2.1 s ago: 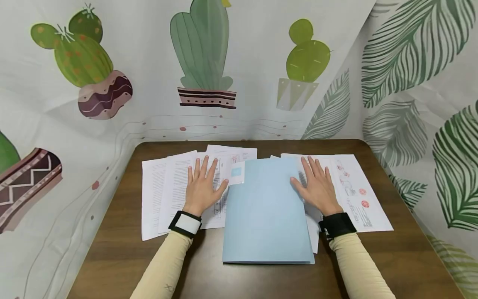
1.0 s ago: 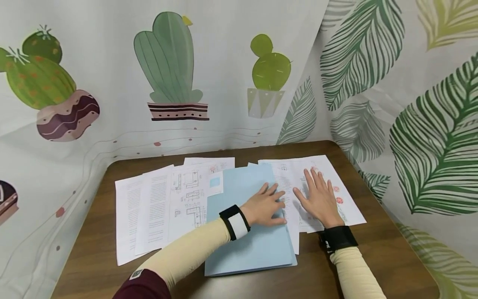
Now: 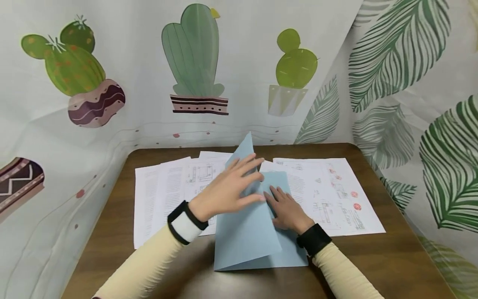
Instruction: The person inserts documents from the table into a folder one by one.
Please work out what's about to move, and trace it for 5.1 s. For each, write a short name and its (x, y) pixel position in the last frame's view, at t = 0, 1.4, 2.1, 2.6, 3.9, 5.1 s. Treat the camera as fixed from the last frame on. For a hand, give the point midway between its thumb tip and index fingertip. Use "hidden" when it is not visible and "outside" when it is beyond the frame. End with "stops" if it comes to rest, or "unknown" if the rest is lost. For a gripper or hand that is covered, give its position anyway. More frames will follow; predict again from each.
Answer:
light blue folder with metal clip: (248, 218) (217, 219) stops
left hand: (259, 189) (151, 210) (178, 211) (217, 214) (221, 214) (223, 220)

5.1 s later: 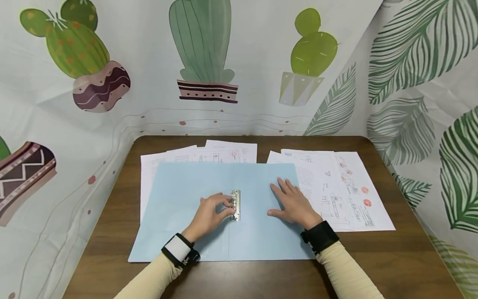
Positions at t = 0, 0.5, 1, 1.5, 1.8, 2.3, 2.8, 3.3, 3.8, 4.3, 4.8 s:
left hand: (230, 213) (231, 206) (229, 186) (229, 184) (229, 184) (230, 187) (224, 217) stops

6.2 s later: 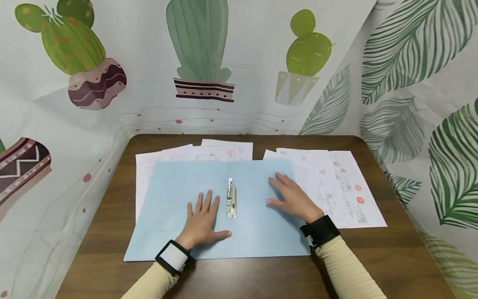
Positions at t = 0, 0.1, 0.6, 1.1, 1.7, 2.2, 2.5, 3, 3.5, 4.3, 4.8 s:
drawing sheet with many red stamps: (348, 189) (348, 189) (348, 189) (348, 189) (347, 190) (346, 189) (346, 188) (345, 191) (345, 191) (354, 173) (366, 152)
right hand: (265, 190) (270, 184) (316, 156) (339, 159) (344, 171) (345, 167) (347, 167) (353, 172) (354, 172) (377, 148) (398, 124)

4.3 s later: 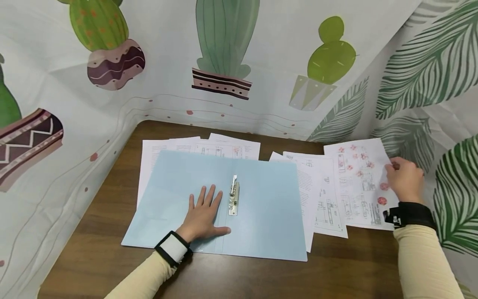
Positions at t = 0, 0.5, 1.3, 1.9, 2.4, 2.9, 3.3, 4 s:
drawing sheet with many red stamps: (361, 184) (378, 165) (366, 150) (326, 169) (299, 186) (283, 196) (275, 200) (269, 202)
right hand: (386, 162) (412, 142) (403, 134) (354, 152) (323, 168) (305, 178) (295, 181) (290, 183)

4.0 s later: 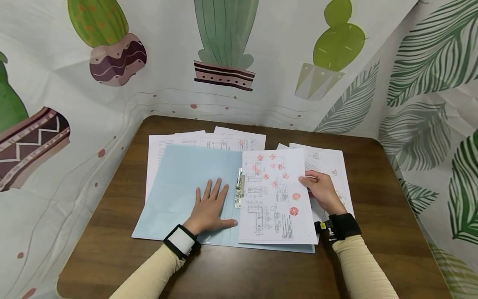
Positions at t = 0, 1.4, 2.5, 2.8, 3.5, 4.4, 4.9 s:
right hand: (296, 176) (294, 179) (293, 181) (294, 177) (292, 180) (293, 179) (284, 179)

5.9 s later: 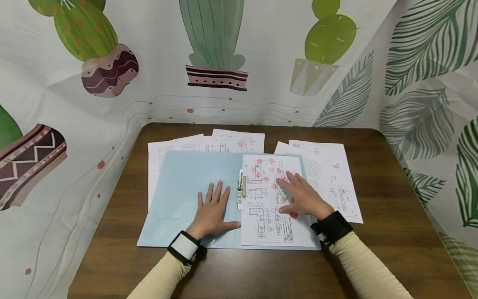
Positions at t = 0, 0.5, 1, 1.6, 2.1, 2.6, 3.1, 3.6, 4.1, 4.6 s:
left hand: (232, 205) (231, 199) (231, 176) (240, 170) (239, 170) (239, 175) (238, 188) (237, 196) (238, 193) (237, 188)

